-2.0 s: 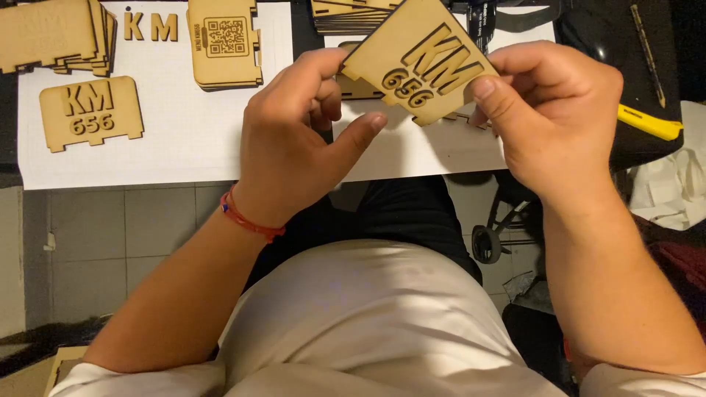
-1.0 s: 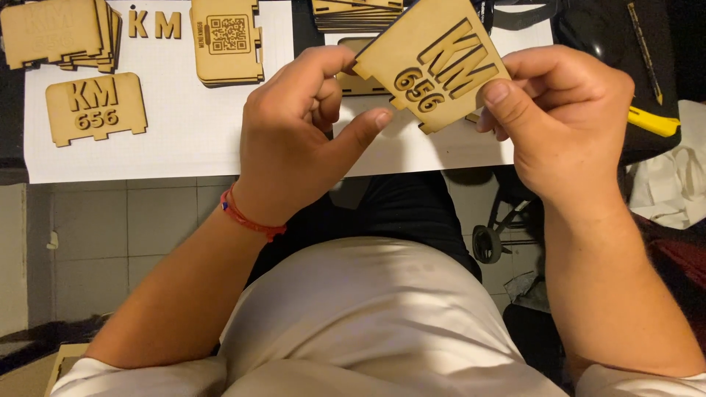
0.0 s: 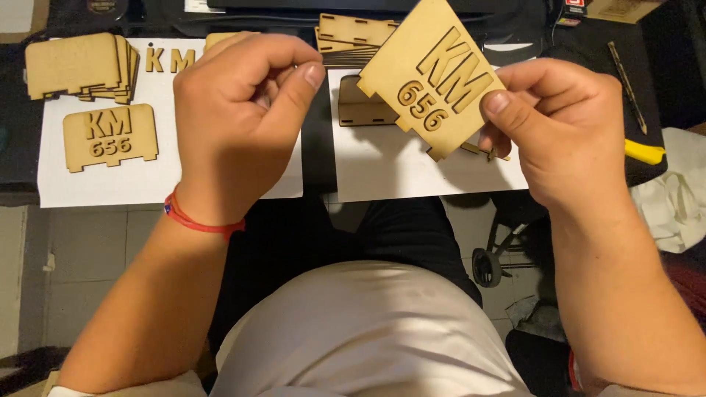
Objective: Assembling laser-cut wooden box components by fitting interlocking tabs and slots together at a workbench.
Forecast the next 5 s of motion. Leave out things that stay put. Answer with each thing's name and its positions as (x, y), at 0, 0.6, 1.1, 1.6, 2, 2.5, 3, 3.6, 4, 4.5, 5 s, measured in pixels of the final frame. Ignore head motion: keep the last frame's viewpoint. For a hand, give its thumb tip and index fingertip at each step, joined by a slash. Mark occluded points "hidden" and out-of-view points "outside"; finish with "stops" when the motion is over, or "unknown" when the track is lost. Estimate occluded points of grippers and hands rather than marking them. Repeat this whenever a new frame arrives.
wooden KM 656 panel: (432, 79) (389, 102) (383, 109) (382, 110) (407, 75) (482, 57) (521, 42) (520, 49) stops
thin wooden applicator stick: hidden hidden hidden hidden (485, 128) (486, 127) (504, 121) (501, 117) (499, 120) stops
left hand: (310, 69)/(316, 75) (351, 94)/(361, 82) (350, 105)/(362, 98) (351, 103)/(364, 96) (377, 79)/(385, 65) (456, 60)/(472, 61) (492, 40)/(509, 46) (496, 39)/(504, 54) stops
right hand: (485, 94)/(482, 87) (426, 100)/(421, 93) (423, 100)/(417, 90) (422, 100)/(416, 92) (560, 26)/(559, 34) (496, 135)/(489, 134) (512, 127)/(507, 122) (506, 119)/(503, 116) (506, 122)/(499, 125) (514, 131)/(501, 140) (513, 128)/(506, 134)

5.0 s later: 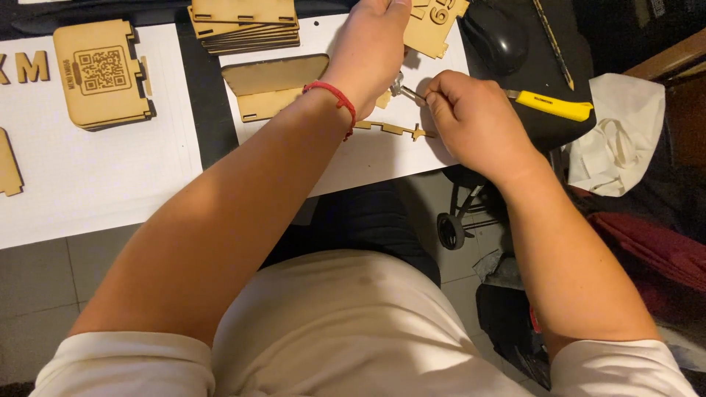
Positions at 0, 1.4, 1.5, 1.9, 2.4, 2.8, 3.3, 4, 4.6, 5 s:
thin wooden applicator stick: (415, 95) (415, 87) (412, 90) (415, 94) (413, 95) (413, 92) (410, 95) (411, 113) (412, 97) (411, 97)
left hand: outside/(414, 10) outside/(405, 27) outside/(407, 24) outside/(400, 26) (394, 2)/(399, 30) (396, 1)/(402, 26) (395, 1)/(401, 29) outside/(402, 27) (396, 10)/(393, 33) (387, 26)/(387, 35)
right hand: (434, 97)/(429, 104) (437, 88)/(436, 87) (430, 91)/(427, 89) (434, 93)/(430, 93) (436, 97)/(427, 97) (432, 98)/(427, 95) (430, 97)/(420, 96) (431, 109)/(425, 117) (432, 102)/(425, 98) (430, 103)/(423, 97)

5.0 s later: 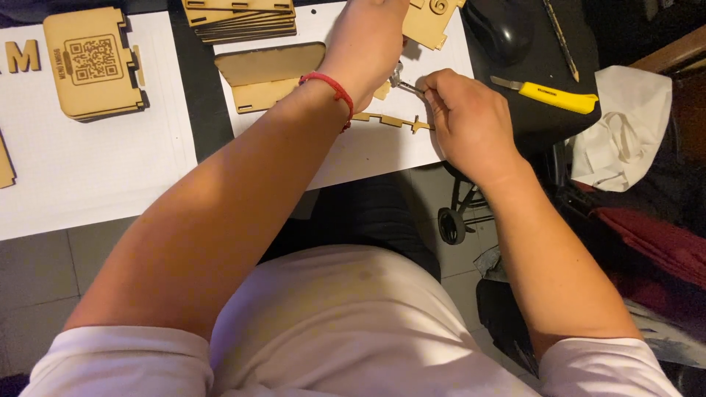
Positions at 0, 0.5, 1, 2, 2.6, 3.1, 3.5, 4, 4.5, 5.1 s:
thin wooden applicator stick: (411, 88) (410, 87) (410, 89) (412, 95) (411, 89) (410, 89) (412, 77) (403, 77) (401, 81) (401, 86)
left hand: (387, 14)/(388, 24) (397, 3)/(382, 22) (377, 28)/(385, 24) outside/(409, 11) outside/(405, 17) outside/(397, 19) outside/(404, 18) outside/(398, 19) (390, 11)/(385, 25) (390, 24)/(387, 32)
right hand: (431, 95)/(425, 88) (428, 91)/(423, 88) (429, 101)/(424, 91) (432, 103)/(426, 95) (431, 98)/(427, 91) (427, 91)/(417, 90) (423, 84)/(423, 85) (414, 84)/(407, 80) (412, 89)/(404, 80) (418, 91)/(410, 95)

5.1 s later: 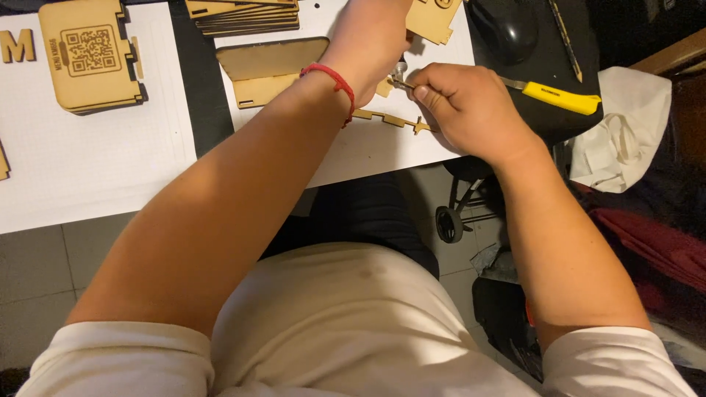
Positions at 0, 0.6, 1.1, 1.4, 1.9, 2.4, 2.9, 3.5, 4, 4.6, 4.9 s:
wooden KM 656 panel: (431, 6) outside outside outside outside outside outside outside outside outside outside
thin wooden applicator stick: (404, 85) (414, 87) (398, 82) (393, 92) (408, 90) (540, 64) (583, 102) (571, 109) (599, 114) (549, 120) (564, 133)
left hand: (393, 22)/(390, 29) (391, 14)/(381, 10) outside outside/(398, 1) outside/(411, 3) outside outside (522, 2)/outside outside (497, 6)/(530, 0) (484, 20)/(516, 14)
right hand: (421, 90)/(413, 93) (431, 90)/(431, 111) (414, 88)/(409, 89) (408, 92)/(410, 114) (426, 91)/(422, 116) (553, 83)/(536, 80) (609, 100)/(591, 106) (607, 108)/(589, 101) (629, 130)/(606, 124) (592, 126)/(569, 124) (601, 143)/(578, 127)

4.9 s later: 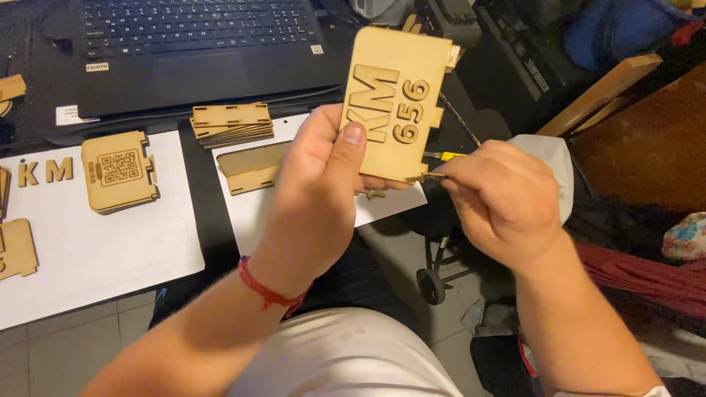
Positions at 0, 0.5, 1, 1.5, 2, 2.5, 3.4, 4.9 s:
wooden KM 656 panel: (395, 105) (393, 104) (395, 108) (384, 113) (376, 118) (379, 115) (382, 117) (385, 127)
thin wooden applicator stick: (435, 175) (432, 175) (424, 183) (426, 193) (419, 183) (416, 193) stops
left hand: (361, 127)/(384, 121) (352, 131)/(374, 119) (352, 133)/(376, 127) (343, 140)/(369, 132) (336, 140)/(363, 130) (338, 148)/(355, 141) (340, 149)/(357, 142) (343, 152)/(367, 143)
right hand: (452, 177)/(443, 171) (450, 171)/(443, 170) (441, 187)/(432, 193) (441, 201)/(440, 204) (432, 189)/(431, 184) (429, 194)/(433, 206) (431, 198)/(440, 213) (432, 196)/(442, 216)

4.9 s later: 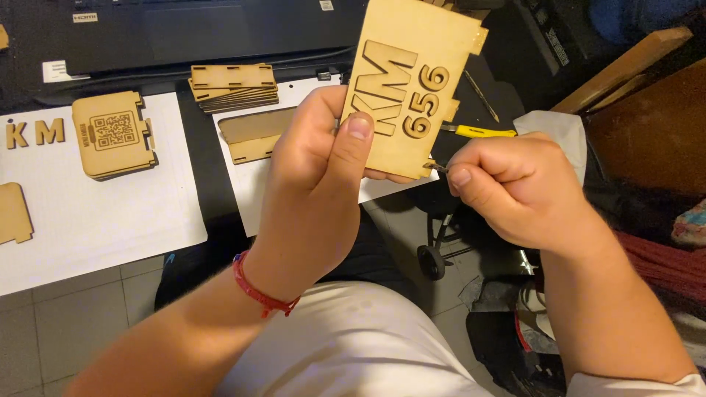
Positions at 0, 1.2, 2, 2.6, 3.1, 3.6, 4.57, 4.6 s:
wooden KM 656 panel: (410, 88) (420, 95) (424, 94) (419, 99) (425, 104) (426, 113) (436, 99) (436, 100)
thin wooden applicator stick: (438, 167) (445, 190) (447, 186) (465, 167) (436, 173) (437, 183) (452, 183) (453, 183)
left hand: (363, 115)/(387, 107) (368, 121)/(387, 116) (373, 120)/(394, 112) (368, 121)/(392, 118) (374, 121)/(397, 125) (375, 126)/(395, 136) (376, 118)/(398, 119) (375, 116)/(398, 118)
right hand: (453, 169)/(460, 192) (463, 187)/(472, 220) (463, 184)/(473, 204) (476, 171)/(484, 178) (456, 173)/(447, 167) (451, 178)/(435, 175) (455, 180)/(447, 180) (457, 177)/(450, 178)

